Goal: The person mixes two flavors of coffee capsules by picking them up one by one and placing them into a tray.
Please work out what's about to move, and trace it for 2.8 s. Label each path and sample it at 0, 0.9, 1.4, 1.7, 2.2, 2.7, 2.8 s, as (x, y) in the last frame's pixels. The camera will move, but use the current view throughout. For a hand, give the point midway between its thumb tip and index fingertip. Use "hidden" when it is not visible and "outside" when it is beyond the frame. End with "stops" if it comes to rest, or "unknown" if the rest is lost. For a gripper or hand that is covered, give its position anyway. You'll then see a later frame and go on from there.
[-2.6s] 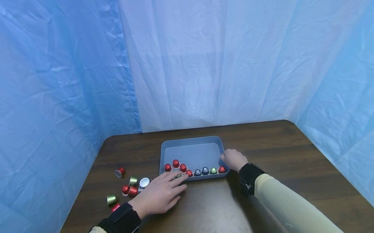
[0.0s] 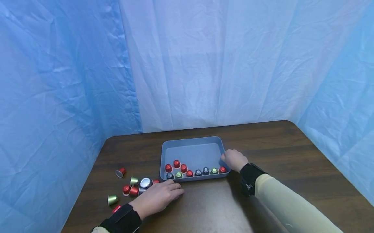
green coffee capsule: hidden (178, 197) hidden hidden hidden (187, 175) (186, 173)
left hand: (179, 197) (180, 198) (180, 200) (179, 200) (182, 195) (187, 177) (187, 175)

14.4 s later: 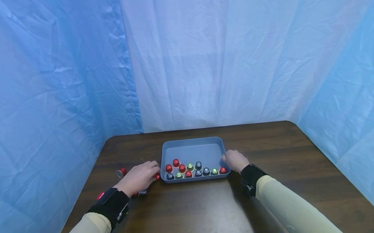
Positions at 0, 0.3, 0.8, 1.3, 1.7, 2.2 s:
red coffee capsule: (157, 177) (157, 177) (155, 175) (153, 163) (159, 158) (170, 157)
left hand: (158, 177) (158, 178) (156, 176) (155, 164) (162, 161) (172, 159)

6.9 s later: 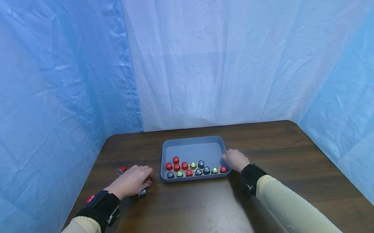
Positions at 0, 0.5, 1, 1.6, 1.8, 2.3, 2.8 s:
red coffee capsule: (148, 179) (150, 174) (156, 167) (163, 158) (165, 158) (170, 158) (171, 159)
left hand: (150, 181) (153, 176) (157, 169) (165, 161) (168, 160) (172, 161) (172, 162)

